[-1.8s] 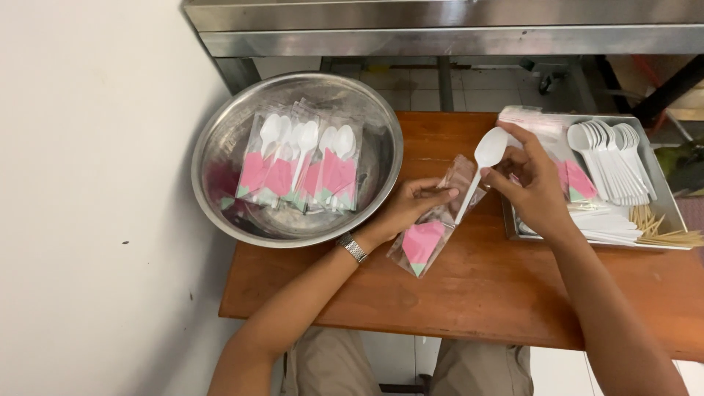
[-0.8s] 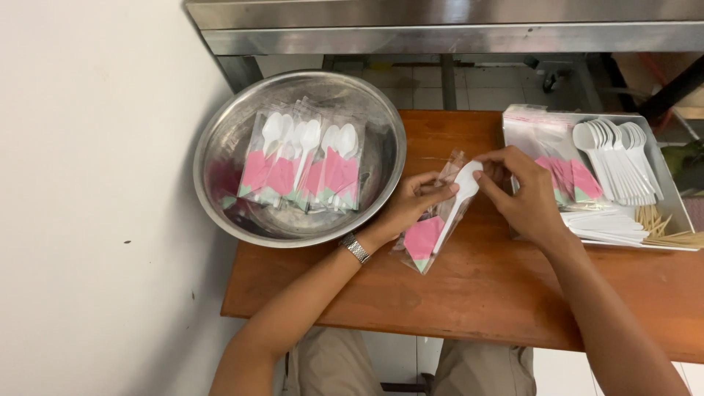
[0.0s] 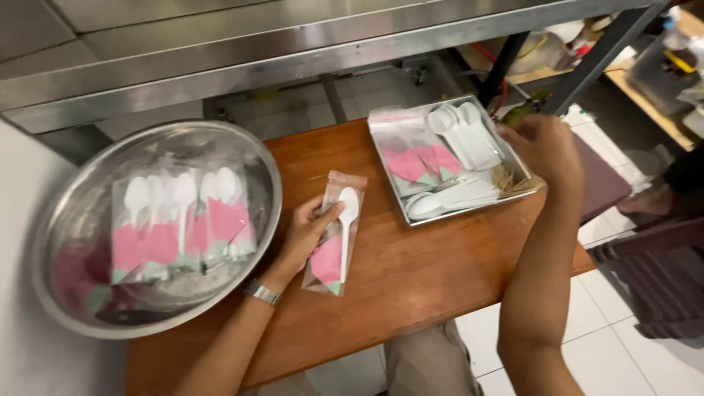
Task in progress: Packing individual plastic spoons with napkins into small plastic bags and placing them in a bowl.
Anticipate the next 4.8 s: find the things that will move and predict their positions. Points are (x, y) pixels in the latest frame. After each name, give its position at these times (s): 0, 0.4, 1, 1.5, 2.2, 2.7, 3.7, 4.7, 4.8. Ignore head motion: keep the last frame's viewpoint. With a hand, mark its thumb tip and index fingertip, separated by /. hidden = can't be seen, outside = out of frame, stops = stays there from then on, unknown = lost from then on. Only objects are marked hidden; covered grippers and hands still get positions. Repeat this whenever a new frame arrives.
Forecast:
clear plastic bag with pink napkin: (334, 233) (336, 232) (335, 232) (334, 231) (329, 229) (331, 228) (324, 230) (332, 228) (300, 228)
white plastic spoon: (347, 230) (346, 230) (347, 230) (345, 230) (341, 227) (342, 228) (337, 228) (346, 230) (310, 221)
wooden toothpick: hidden hidden hidden hidden (410, 141) (350, 176) hidden hidden hidden
left hand: (342, 206)/(342, 209) (344, 206)/(344, 201) (344, 207)/(345, 202) (344, 206)/(346, 203) (341, 205)/(339, 201) (346, 203)/(341, 198) (335, 202)/(338, 202) (338, 220)/(333, 197) (296, 203)/(295, 176)
right hand: (499, 128)/(513, 146) (501, 171)/(517, 165) (503, 170)/(513, 164) (507, 158)/(510, 159) (412, 137)/(409, 125) (356, 166)/(355, 160) (358, 184)/(353, 192) (387, 164)/(372, 186) (404, 144)/(381, 170)

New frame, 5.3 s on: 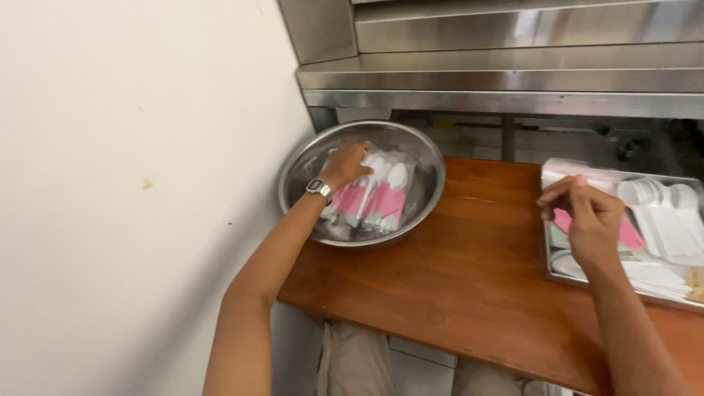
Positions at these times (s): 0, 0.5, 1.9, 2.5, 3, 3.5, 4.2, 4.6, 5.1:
clear plastic bag with pink napkin: (342, 191) (333, 181) stops
white plastic spoon: (382, 186) (337, 175) stops
clear plastic bag with pink napkin: hidden hidden (487, 214) (477, 232) (480, 234) (480, 234) (488, 230) (489, 232) (487, 236)
white plastic spoon: hidden hidden hidden hidden hidden (642, 213) (595, 181) (591, 183) (534, 202)
left hand: (375, 173)/(370, 156) (511, 268)/(509, 260) (488, 212)/(486, 201) (485, 235)/(487, 219) (486, 235)/(488, 219) (481, 221)/(484, 217) (486, 226)/(487, 224) (493, 232)/(491, 230) (494, 234)/(493, 230)
right hand: (577, 177)/(546, 205) (634, 194)/(638, 191) (464, 248)/(475, 240) (673, 214)/(684, 208) (639, 221)/(651, 217) (653, 214)/(658, 216) (576, 191)/(621, 151) (596, 177)/(618, 178) (540, 191)/(552, 174)

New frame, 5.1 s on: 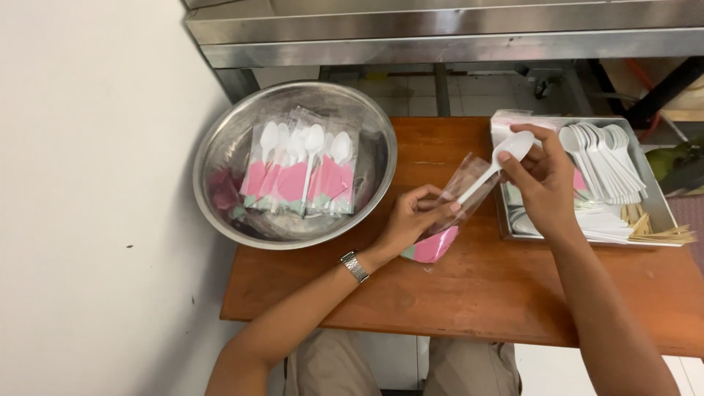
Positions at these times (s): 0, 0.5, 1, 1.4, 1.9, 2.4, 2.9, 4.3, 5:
white plastic spoon: (495, 167) (472, 195) (471, 196) (460, 204) (454, 215) (446, 216) (448, 216) (450, 212) (450, 205)
wooden toothpick: hidden hidden hidden hidden hidden hidden hidden (489, 170) (470, 196)
left hand: (456, 209)/(454, 203) (456, 208)/(451, 206) (454, 208)/(449, 198) (451, 205)/(450, 198) (452, 210)/(451, 197) (449, 209)/(441, 210) (453, 209)/(445, 210) (450, 211)/(439, 206) (449, 205)/(442, 197)
right hand: (501, 155)/(512, 133) (485, 164)/(492, 155) (491, 157)/(494, 153) (475, 169)/(476, 166) (505, 157)/(487, 165) (647, 203)/(699, 203) (675, 206)/(689, 239) (494, 150)/(512, 161) (479, 176)/(471, 178)

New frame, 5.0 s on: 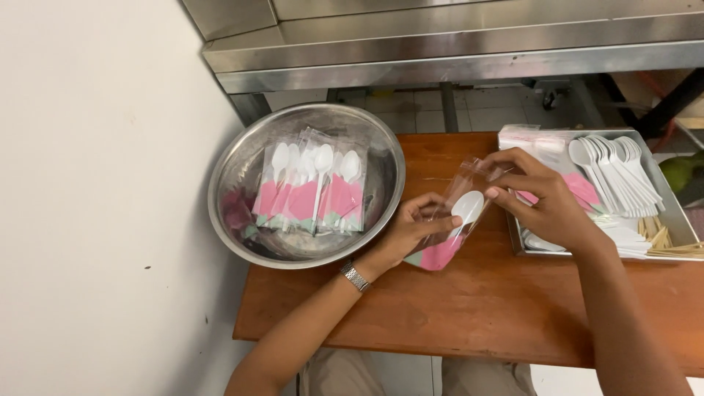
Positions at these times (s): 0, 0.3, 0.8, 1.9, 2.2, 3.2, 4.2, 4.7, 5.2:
clear plastic bag with pink napkin: (454, 218) (454, 205) (458, 217) (262, 192) (265, 189) (275, 180) stops
white plastic spoon: (460, 223) (458, 214) (463, 221) (271, 175) (273, 175) (280, 172) stops
clear plastic bag with pink napkin: hidden hidden hidden hidden hidden (527, 169) (439, 231) (486, 238) (461, 233)
left hand: (459, 223)/(451, 215) (456, 215)/(454, 199) (457, 222)/(454, 212) (261, 165)/(257, 146) (336, 136)/(334, 124) (455, 201)/(459, 186) (452, 208)/(445, 193) (477, 245)/(490, 242) (477, 230)/(474, 212)
right hand: (488, 194)/(480, 196) (482, 195)/(481, 189) (484, 203)/(483, 169) (547, 129)/(516, 149) (587, 118)/(557, 138) (514, 173)/(520, 159) (623, 174)/(626, 169) (633, 165)/(628, 156) (636, 137)/(638, 157)

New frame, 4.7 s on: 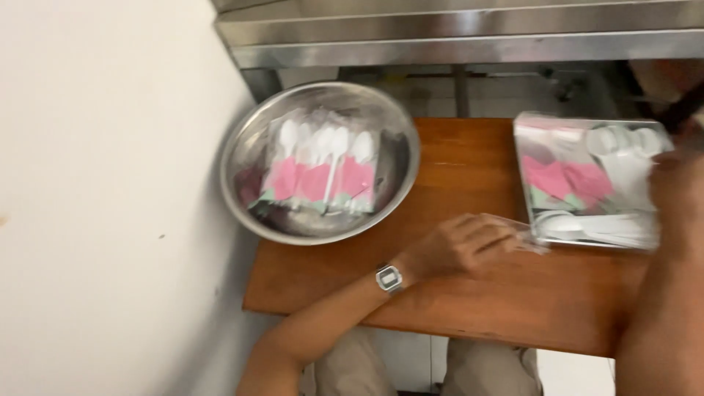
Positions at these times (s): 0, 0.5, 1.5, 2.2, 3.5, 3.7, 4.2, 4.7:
clear plastic bag with pink napkin: (512, 234) (486, 228) (476, 222) (480, 224) (485, 210) (484, 210) (486, 211) (480, 210)
white plastic spoon: hidden hidden (565, 145) (523, 179) (521, 183) (518, 186) (497, 214) (485, 220)
left hand: (501, 241)/(515, 238) (503, 225)/(501, 206) (497, 205)/(483, 183) (500, 201)/(494, 180) (502, 213)/(500, 189) (501, 213)/(499, 190) (496, 215)/(493, 189) (505, 201)/(496, 187)
right hand: (661, 164)/(656, 154) (673, 134)/(672, 156) (535, 167)/(620, 119) (531, 162)/(541, 135) (532, 166)/(541, 136) (528, 169)/(542, 135) (525, 161)/(528, 171) (613, 146)/(616, 155)

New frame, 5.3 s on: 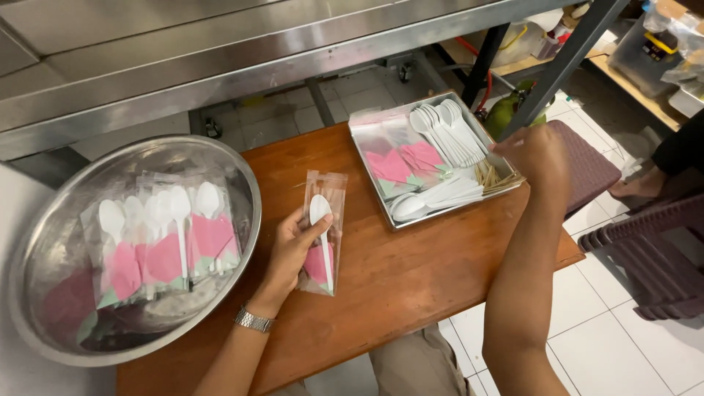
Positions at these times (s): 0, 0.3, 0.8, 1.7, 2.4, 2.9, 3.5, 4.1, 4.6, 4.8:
clear plastic bag with pink napkin: (321, 232) (321, 232) (322, 232) (322, 232) (324, 239) (329, 248) (323, 260) (324, 247) (327, 211) (332, 208)
white plastic spoon: (324, 238) (324, 237) (326, 236) (325, 236) (327, 244) (329, 256) (328, 263) (327, 252) (325, 221) (329, 220)
wooden toothpick: hidden hidden hidden hidden (446, 124) (348, 205) (350, 235) hidden hidden hidden
left hand: (336, 217)/(331, 208) (334, 217)/(329, 204) (335, 217)/(331, 202) (337, 218)/(333, 204) (343, 229)/(333, 211) (349, 244)/(338, 227) (351, 253)/(342, 235) (341, 240)/(337, 219) (333, 221)/(318, 192) (331, 221)/(320, 198)
right hand: (488, 148)/(504, 149) (491, 163)/(503, 156) (493, 163)/(497, 158) (487, 165)/(491, 161) (458, 104)/(461, 109) (352, 185)/(356, 185) (360, 219)/(357, 224) (356, 209)/(343, 220) (347, 202)/(345, 192) (346, 195)/(342, 190)

